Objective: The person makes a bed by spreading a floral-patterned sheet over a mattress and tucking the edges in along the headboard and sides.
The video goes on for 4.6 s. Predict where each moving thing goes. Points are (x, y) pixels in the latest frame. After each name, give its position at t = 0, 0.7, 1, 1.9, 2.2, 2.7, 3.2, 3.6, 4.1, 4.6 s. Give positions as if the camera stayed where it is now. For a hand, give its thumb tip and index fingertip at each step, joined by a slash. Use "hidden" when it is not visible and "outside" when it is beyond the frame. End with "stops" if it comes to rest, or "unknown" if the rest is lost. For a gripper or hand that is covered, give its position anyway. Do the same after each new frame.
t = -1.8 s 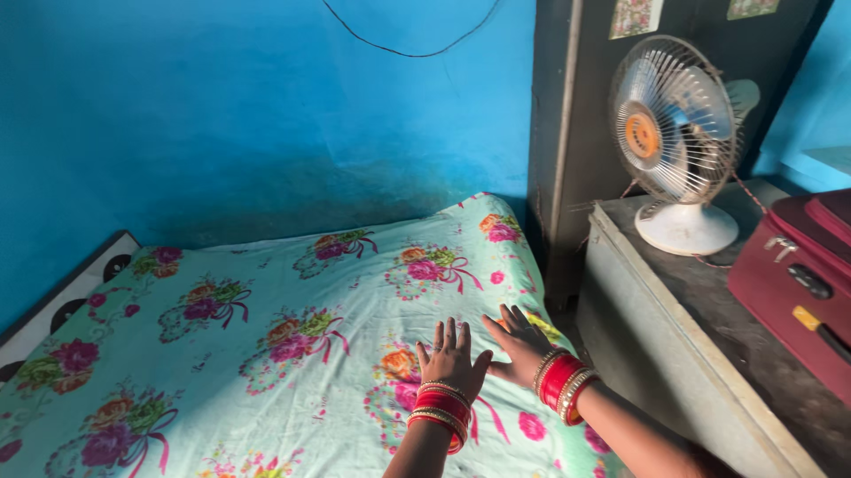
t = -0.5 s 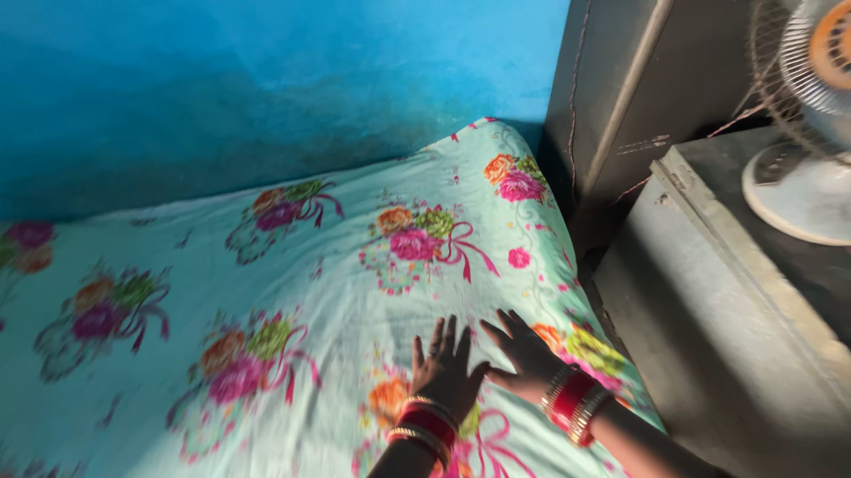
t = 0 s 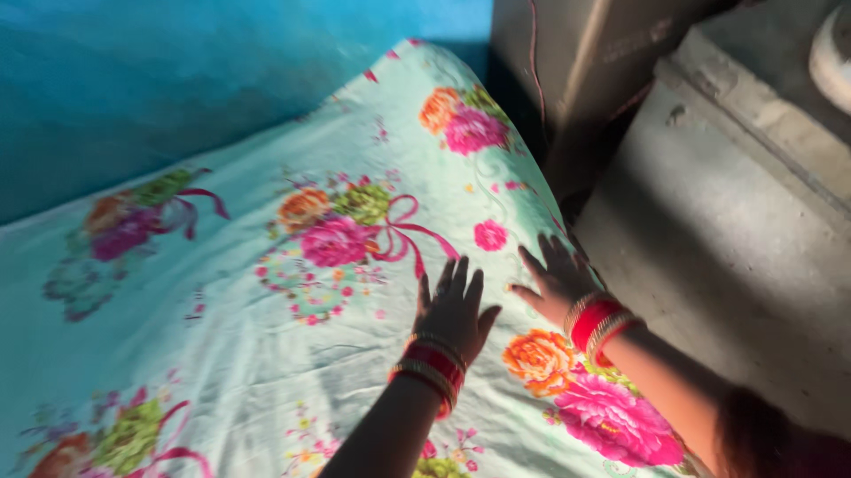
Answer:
mint-green floral bedsheet: (319, 305) (347, 281) (347, 279) outside stops
left hand: (498, 309)/(477, 268) (490, 291)/(473, 261) (487, 297)/(471, 261) (481, 297)/(457, 246) (455, 334)/(405, 269) outside/(282, 451) outside unknown
right hand: (515, 291)/(523, 247) (514, 254)/(527, 212) (488, 236)/(506, 190) (484, 288)/(488, 231) (462, 335)/(451, 256) (450, 462)/(417, 327) outside outside unknown

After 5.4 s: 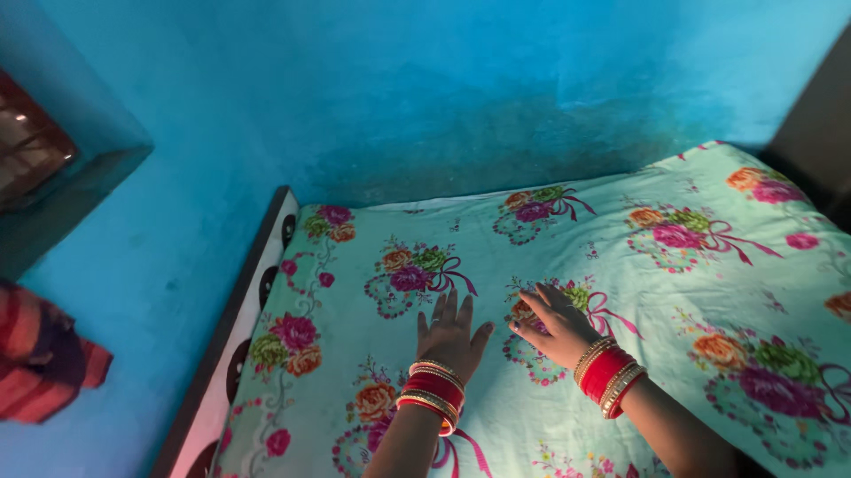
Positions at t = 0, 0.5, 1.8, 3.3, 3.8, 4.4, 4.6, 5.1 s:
mint-green floral bedsheet: (525, 339) (525, 339) (525, 339) (484, 282) (498, 258) (489, 241) (492, 235) (491, 232)
left hand: (490, 325)/(465, 294) (472, 309)/(454, 283) (474, 243)/(468, 228) (479, 256)/(480, 244) (482, 257)/(482, 244) (483, 258)/(480, 242) stops
right hand: (516, 327)/(524, 292) (489, 315)/(500, 282) (477, 246)/(485, 228) (487, 250)/(494, 239) (487, 231)/(506, 221) (492, 232)/(509, 223) (494, 234)/(513, 226) (490, 234)/(502, 221)

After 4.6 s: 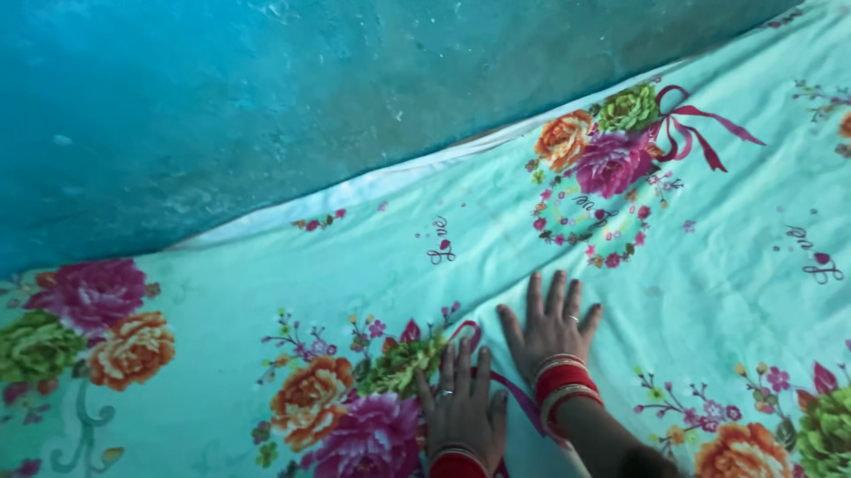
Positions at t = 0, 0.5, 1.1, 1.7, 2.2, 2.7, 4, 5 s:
mint-green floral bedsheet: (485, 299) (478, 291) (545, 295) (527, 300) (498, 280) (517, 285) (488, 299) (478, 314)
left hand: (500, 393)/(479, 348) (502, 400)/(478, 351) (468, 231)/(450, 201) (463, 217)/(437, 190) (377, 205)/(368, 197) (362, 186)/(357, 188) (378, 214)/(357, 195) (303, 234)/(291, 216)
right hand: (499, 309)/(537, 271) (490, 314)/(506, 266) (471, 304)/(491, 254) (456, 296)/(469, 239) (455, 294)/(465, 233) (462, 300)/(474, 238) (438, 258)/(454, 210) (443, 259)/(459, 213)

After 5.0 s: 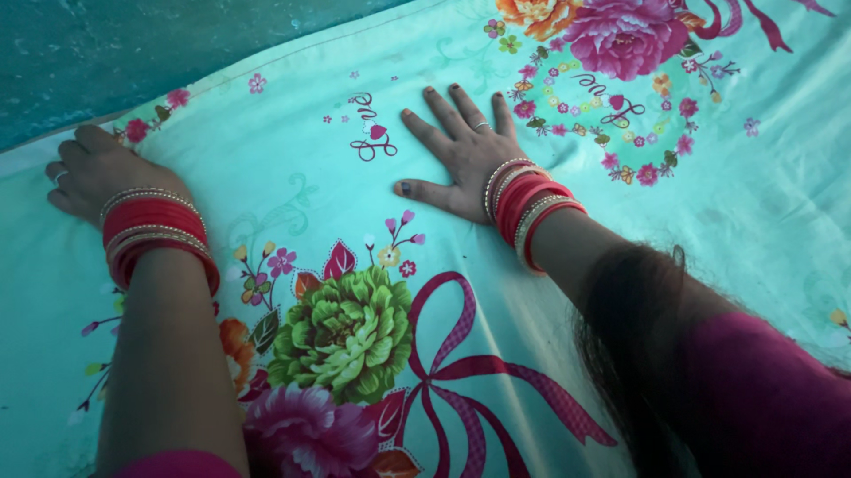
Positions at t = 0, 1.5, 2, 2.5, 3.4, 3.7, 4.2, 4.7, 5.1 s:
mint-green floral bedsheet: (439, 252) (429, 255) (470, 244) (457, 298) outside stops
left hand: (131, 171)/(92, 142) (375, 184)/(319, 148) (362, 176)/(307, 141) (370, 194)/(309, 156) unknown
right hand: (396, 190)/(407, 109) (386, 198)/(398, 114) (434, 305)/(447, 197) (414, 302)/(427, 198) unknown

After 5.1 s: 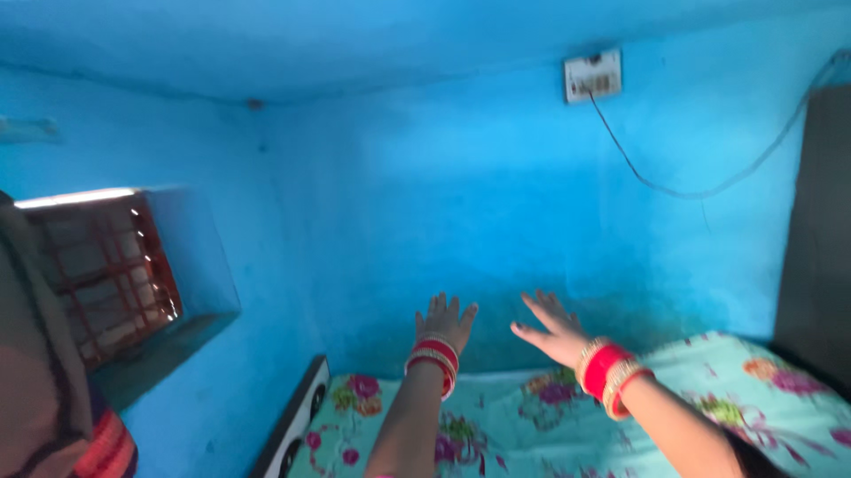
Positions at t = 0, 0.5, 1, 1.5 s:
left hand: (474, 307)/(453, 296) (493, 319)/(473, 307) (512, 360)/(492, 343) (525, 393)/(504, 376)
right hand: (515, 329)/(525, 295) (518, 339)/(528, 306) (521, 392)/(528, 354) (538, 421)/(548, 387)

